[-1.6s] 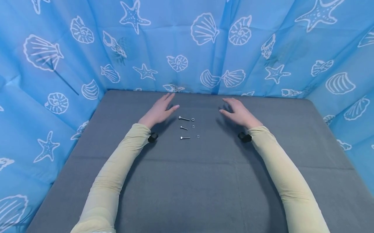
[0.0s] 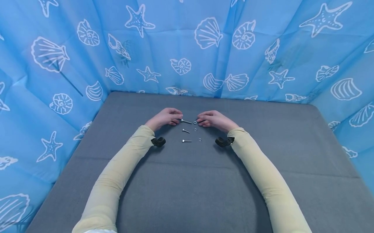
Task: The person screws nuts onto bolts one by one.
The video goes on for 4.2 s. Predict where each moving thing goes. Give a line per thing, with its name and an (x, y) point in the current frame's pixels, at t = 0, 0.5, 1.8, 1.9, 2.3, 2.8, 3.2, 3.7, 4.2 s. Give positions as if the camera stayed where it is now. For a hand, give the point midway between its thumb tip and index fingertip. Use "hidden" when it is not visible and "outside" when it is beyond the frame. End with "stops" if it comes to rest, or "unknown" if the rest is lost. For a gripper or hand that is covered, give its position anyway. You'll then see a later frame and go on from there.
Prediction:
long silver hex bolt: (186, 122) (186, 122) (186, 123) (186, 122) (186, 122) (192, 115) (202, 117) (205, 119) (207, 117)
large silver hex nut: (195, 122) (195, 123) (195, 124) (196, 123) (198, 120) (209, 114) (211, 116) stops
left hand: (186, 115) (186, 120) (187, 122) (187, 121) (187, 121) (191, 116) (200, 117) (204, 119) (206, 118)
right hand: (203, 117) (200, 120) (199, 123) (199, 123) (202, 119) (212, 114) (214, 115) (215, 117) (217, 115)

